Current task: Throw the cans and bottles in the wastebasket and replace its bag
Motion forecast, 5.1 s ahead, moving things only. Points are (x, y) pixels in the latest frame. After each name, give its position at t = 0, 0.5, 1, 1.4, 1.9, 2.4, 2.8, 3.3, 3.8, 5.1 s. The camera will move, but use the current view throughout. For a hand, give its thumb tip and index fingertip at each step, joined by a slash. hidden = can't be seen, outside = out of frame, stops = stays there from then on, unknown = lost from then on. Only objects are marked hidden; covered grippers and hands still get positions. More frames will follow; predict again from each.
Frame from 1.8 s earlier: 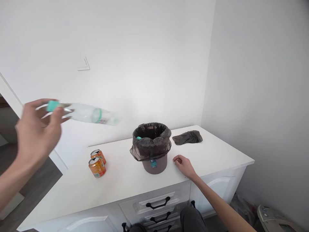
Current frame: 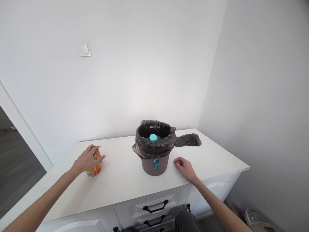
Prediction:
orange soda can: (97, 154) (108, 160) (139, 112) (151, 136) (151, 136) (151, 136) (151, 136) (151, 136) (151, 136) hidden
orange soda can: (93, 169) (93, 169) (93, 169) (93, 169) (100, 173) (146, 119) (164, 132) (158, 140) (158, 140) hidden
black trash bag: (154, 140) (154, 140) (154, 140) (154, 140) (154, 140) (154, 140) (154, 140) (154, 140) (155, 146) (157, 128)
left hand: (104, 155)/(100, 147) (109, 157)/(111, 152) (139, 113)/(132, 103) (143, 122)/(140, 119) (102, 167)/(102, 159) (139, 118)/(135, 110) (157, 138)/(158, 129) (161, 149)/(163, 148) unknown
right hand: (177, 163)/(174, 164) (178, 163)/(175, 163) (179, 163)/(175, 162) (179, 162)/(175, 161) (178, 163)/(175, 163) (178, 163)/(175, 163) (179, 162)/(175, 162) (177, 153)/(174, 154) (175, 128)/(176, 127) (182, 103)/(186, 103)

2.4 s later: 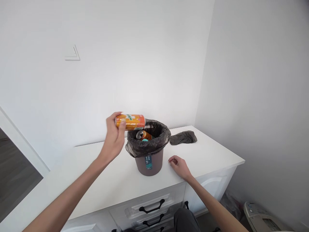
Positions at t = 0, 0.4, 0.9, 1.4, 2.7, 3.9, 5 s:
orange soda can: (130, 122) (151, 133) (147, 142) (147, 142) hidden hidden hidden
black trash bag: (148, 139) (148, 139) (148, 139) (148, 147) (149, 129) (146, 115) (130, 82)
left hand: (123, 121)/(121, 112) (146, 140)/(147, 130) (148, 151)/(151, 150) unknown
right hand: (172, 162)/(169, 162) (173, 162)/(170, 161) (170, 152)/(167, 154) (165, 128)/(167, 127) (171, 102)/(175, 102) (174, 76)/(179, 73) (180, 24)/(182, 23)

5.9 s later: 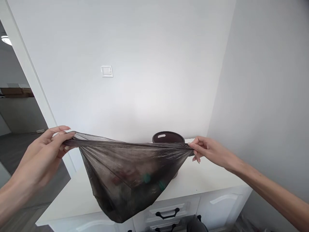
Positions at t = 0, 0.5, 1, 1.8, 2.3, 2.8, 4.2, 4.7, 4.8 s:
black trash bag: (131, 179) (140, 180) (161, 178) (179, 191) (171, 195) (177, 198) (193, 193) (210, 170) (210, 168)
left hand: (78, 132)/(72, 131) (87, 142)/(84, 142) (109, 136)/(106, 130) (164, 152)/(153, 132) (153, 165)/(153, 169) (149, 160)/(143, 167) (180, 156)/(180, 166) (203, 147)/(201, 148) (206, 146)/(202, 143)
right hand: (188, 144)/(195, 152) (201, 148)/(202, 156) (210, 141)/(210, 144) (166, 165)/(165, 173) (169, 147)/(168, 156) (208, 153)/(205, 158) (186, 148)/(193, 160) (204, 135)/(209, 140) (202, 141)/(209, 142)

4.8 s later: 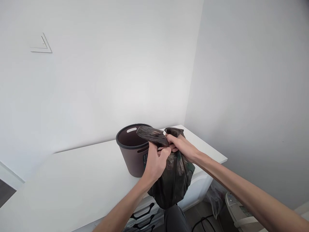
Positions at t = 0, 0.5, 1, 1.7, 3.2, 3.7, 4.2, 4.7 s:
black trash bag: (172, 175) (170, 178) (156, 199) (134, 226) (184, 181) (173, 177) (168, 189) (182, 168)
left hand: (168, 148)/(165, 143) (164, 138)/(161, 148) (143, 154)/(144, 173) (131, 189)/(135, 197) (176, 128)/(176, 135) (159, 144)/(161, 145) (151, 161)/(155, 163) (118, 185)/(121, 184)
right hand: (166, 140)/(174, 140) (160, 153)/(165, 153) (147, 145)/(151, 153) (118, 167)/(121, 182) (178, 134)/(174, 136) (186, 148)/(184, 143) (168, 171)/(165, 158) (183, 148)/(189, 150)

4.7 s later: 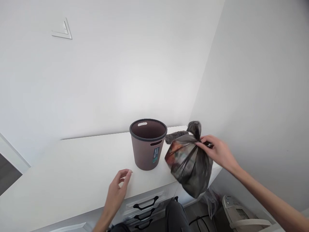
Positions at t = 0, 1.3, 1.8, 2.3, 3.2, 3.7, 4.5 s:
black trash bag: (190, 163) (199, 153) (202, 153) stops
black trash bag: (176, 136) (176, 136) (176, 136) (176, 136) (172, 160) (161, 222) (145, 231)
left hand: (130, 172)/(131, 173) (122, 179)/(121, 183) (123, 179)/(122, 183) (123, 178)/(121, 185) (122, 182)/(121, 187) (135, 200)/(147, 184) outside/(125, 208)
right hand: (197, 143)/(201, 146) (198, 165)/(204, 152) (166, 158)/(167, 152) (166, 145)/(168, 143) (167, 185)/(164, 176) (191, 196)/(178, 179) (174, 218)/(170, 176)

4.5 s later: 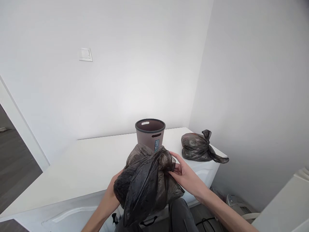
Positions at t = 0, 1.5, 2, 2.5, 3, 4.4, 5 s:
black trash bag: (147, 184) (170, 177) (168, 178) (141, 180) (115, 157) (151, 116) (154, 120)
left hand: (133, 182)/(133, 174) outside (152, 203)/(161, 176) unknown
right hand: (166, 171)/(165, 153) (179, 153)/(174, 147) (182, 145)/(172, 136) (195, 155)/(186, 147) (140, 157)/(129, 152) (167, 127)/(161, 112) (163, 116)/(160, 118)

